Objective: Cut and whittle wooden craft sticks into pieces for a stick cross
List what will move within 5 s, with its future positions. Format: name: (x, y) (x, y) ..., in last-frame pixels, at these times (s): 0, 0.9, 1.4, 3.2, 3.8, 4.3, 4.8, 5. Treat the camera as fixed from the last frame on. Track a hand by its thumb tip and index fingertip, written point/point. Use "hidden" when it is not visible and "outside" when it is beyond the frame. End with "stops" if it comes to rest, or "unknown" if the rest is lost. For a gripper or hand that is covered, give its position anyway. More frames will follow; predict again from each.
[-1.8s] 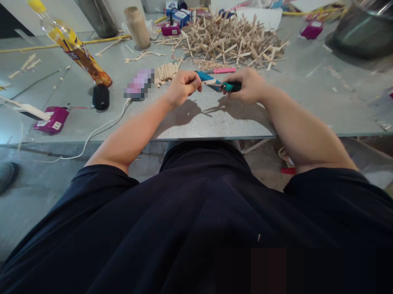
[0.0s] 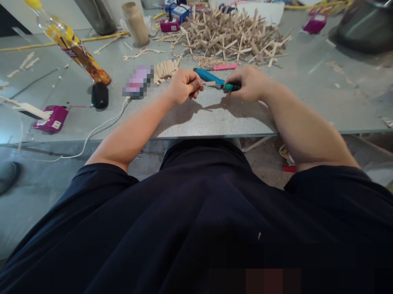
teal-handled pliers: (227, 87) (245, 59) (228, 74) (227, 86) (226, 89) (227, 87) (228, 81) (229, 78)
wooden craft stick: (207, 83) (188, 66) (198, 73) (207, 83) (207, 86) (205, 85) (200, 67) (203, 71)
left hand: (202, 80)/(199, 90) (192, 58)/(186, 74) (198, 68)/(196, 81) (205, 80)/(199, 87) (205, 84)/(199, 90) (199, 84)/(198, 90) (196, 69)/(191, 79) (198, 73)/(194, 81)
right hand: (225, 99)/(228, 95) (232, 69)/(238, 69) (220, 92)/(215, 85) (223, 100)/(222, 93) (221, 103)/(223, 98) (220, 99)/(227, 94) unknown

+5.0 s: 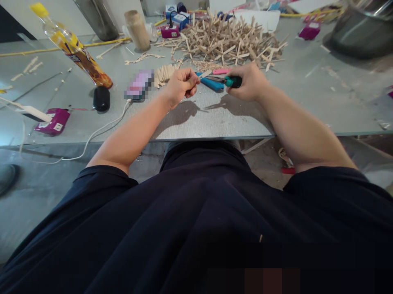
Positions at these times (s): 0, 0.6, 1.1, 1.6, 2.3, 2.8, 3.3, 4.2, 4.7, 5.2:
teal-handled pliers: (228, 82) (227, 85) (227, 85) (227, 85) (226, 89) (227, 90) (227, 86) stops
wooden craft stick: (203, 75) (205, 78) (206, 79) (206, 83) (206, 86) (206, 87) (204, 77) stops
left hand: (198, 77)/(194, 85) (201, 79)/(196, 85) (204, 80)/(196, 85) (206, 85)/(198, 83) (205, 88)/(197, 86) (204, 90)/(198, 86) (204, 82)/(195, 80) (201, 82)/(198, 83) stops
right hand: (221, 94)/(227, 90) (224, 95)/(224, 91) (224, 96)/(225, 91) (219, 98)/(222, 92) (219, 103)/(224, 96) (219, 104)/(227, 97) (219, 98)/(227, 92) (219, 96)/(224, 91) stops

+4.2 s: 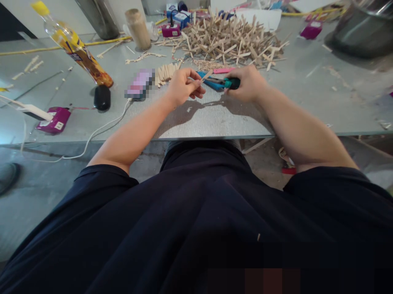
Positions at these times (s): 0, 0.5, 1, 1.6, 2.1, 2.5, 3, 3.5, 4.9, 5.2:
wooden craft stick: (204, 78) (203, 75) (203, 77) (202, 79) (203, 80) (202, 79) (202, 80) (201, 77) (197, 77) (182, 94)

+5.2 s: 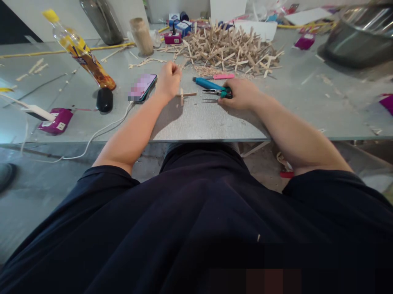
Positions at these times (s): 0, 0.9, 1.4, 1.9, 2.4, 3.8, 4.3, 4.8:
teal-handled pliers: (223, 92) (254, 87) stops
wooden craft stick: (182, 98) (194, 89) (203, 85) (206, 82) hidden (216, 77) (214, 83) (211, 88)
wooden craft stick: (189, 95) (196, 80) (196, 87) (198, 87) (201, 81) stops
right hand: (217, 103)/(223, 94) (223, 88)/(237, 79) (195, 88)/(204, 94) (199, 86)/(205, 81) unknown

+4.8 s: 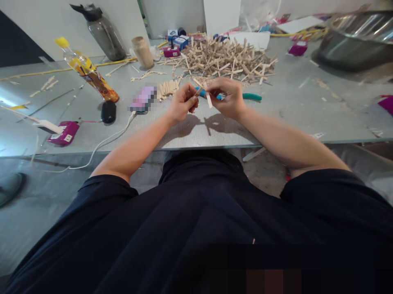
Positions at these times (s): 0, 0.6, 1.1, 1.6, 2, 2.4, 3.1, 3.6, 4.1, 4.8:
wooden craft stick: (208, 97) (206, 99) (200, 100) (199, 101) (199, 102) (199, 101) (198, 93) (200, 95) stops
left hand: (202, 97)/(192, 97) (203, 98)/(192, 97) (200, 97)/(192, 98) (202, 95)/(191, 100) (204, 95)/(192, 103) (202, 94)/(191, 98) (197, 87)/(192, 95) (202, 90)/(190, 101) stops
right hand: (202, 98)/(203, 95) (198, 102)/(203, 98) (196, 105)/(197, 102) (196, 106)/(199, 105) (194, 106)/(196, 106) (196, 105)/(197, 103) (204, 95)/(200, 83) (202, 99)/(202, 100) (202, 99)/(201, 101) (202, 102)/(204, 101)

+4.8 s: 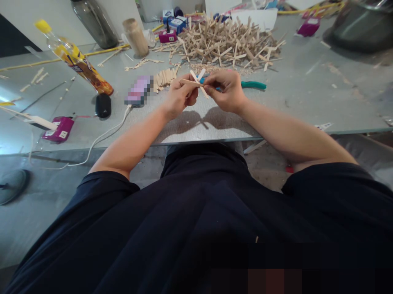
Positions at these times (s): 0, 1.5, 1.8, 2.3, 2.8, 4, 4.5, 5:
wooden craft stick: (200, 85) (200, 94) (200, 96) (202, 97) (201, 95) (205, 92) (205, 89) (204, 88)
wooden craft stick: (193, 83) (191, 89) (192, 92) (194, 93) (194, 90) (198, 89) (197, 84) (198, 83)
left hand: (200, 80)/(193, 90) (202, 93)/(193, 98) (204, 94)/(195, 99) (203, 97)/(196, 99) (202, 93)/(195, 98) (201, 92)/(197, 96) (203, 89)/(200, 94) (201, 86)/(198, 91)
right hand: (201, 92)/(203, 91) (195, 97)/(204, 98) (195, 102)/(205, 101) (197, 102)/(206, 102) (195, 99)/(208, 99) unknown

